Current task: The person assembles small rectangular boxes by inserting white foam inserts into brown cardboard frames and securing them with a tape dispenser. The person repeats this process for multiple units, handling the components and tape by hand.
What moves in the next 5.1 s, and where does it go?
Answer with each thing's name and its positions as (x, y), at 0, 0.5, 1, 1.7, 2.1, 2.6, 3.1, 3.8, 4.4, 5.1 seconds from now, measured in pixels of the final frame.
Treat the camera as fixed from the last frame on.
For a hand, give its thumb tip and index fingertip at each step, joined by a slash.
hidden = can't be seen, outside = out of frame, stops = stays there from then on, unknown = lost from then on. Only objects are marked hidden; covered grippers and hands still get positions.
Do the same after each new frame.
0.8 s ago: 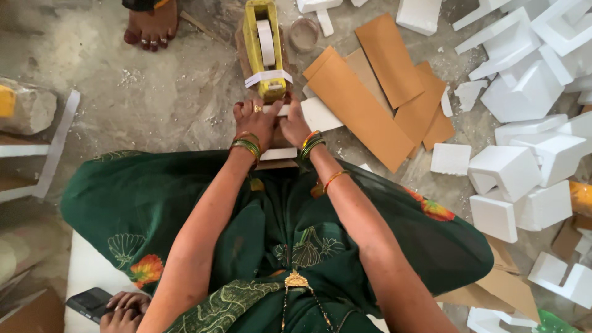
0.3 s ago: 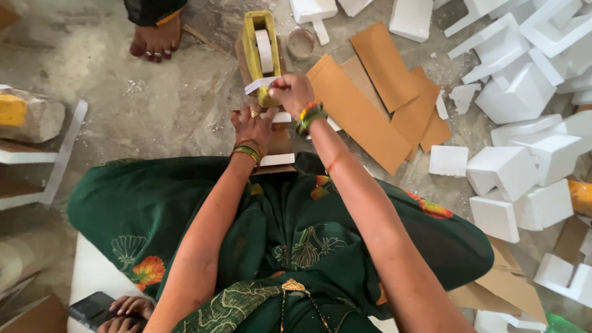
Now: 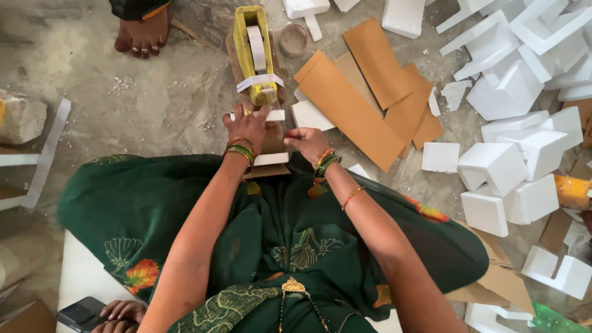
small cardboard and white foam box: (269, 139) (266, 141) (266, 145) (271, 148) (272, 147) (270, 148) (276, 148) stops
left hand: (266, 122)/(267, 106) (266, 127)/(266, 106) (267, 132)/(259, 108) (273, 134)/(259, 116) (268, 135)/(259, 114) (254, 131)/(251, 103) (253, 135)/(257, 120) (262, 132)/(263, 115) (253, 135)/(258, 117) (265, 138)/(260, 121)
right hand: (286, 140)/(287, 135) (283, 135)/(282, 131) (273, 136)/(273, 134) (281, 111)/(280, 114) (280, 129)/(274, 115) (283, 130)/(282, 120) (267, 84)/(271, 87) (269, 137)/(267, 134) (266, 146)/(263, 143) (273, 149)/(278, 147)

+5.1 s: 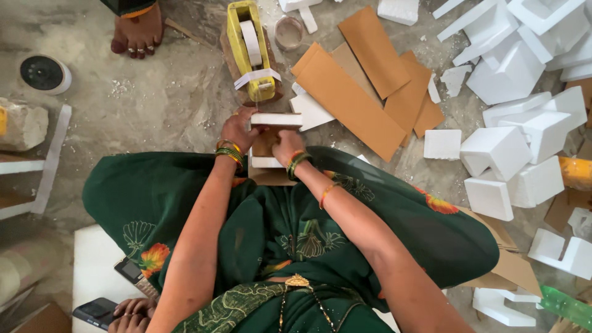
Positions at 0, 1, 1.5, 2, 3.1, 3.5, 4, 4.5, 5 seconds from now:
small cardboard and white foam box: (274, 143) (275, 145) (275, 150) (303, 155) (268, 141) (271, 145) (270, 146) stops
left hand: (261, 129)/(256, 112) (264, 130)/(260, 111) (269, 143)/(252, 148) (283, 144)/(274, 111) (246, 113)/(247, 111) (248, 114)/(255, 115) (266, 128)/(267, 116) (264, 129)/(264, 120) (272, 134)/(266, 121)
right hand: (271, 139)/(276, 137) (265, 101)/(269, 101) (284, 138)/(288, 114) (292, 146)/(295, 100) (282, 129)/(285, 101) (278, 128)/(276, 114) (283, 133)/(271, 118) (265, 98)/(268, 97) (279, 147)/(279, 145)

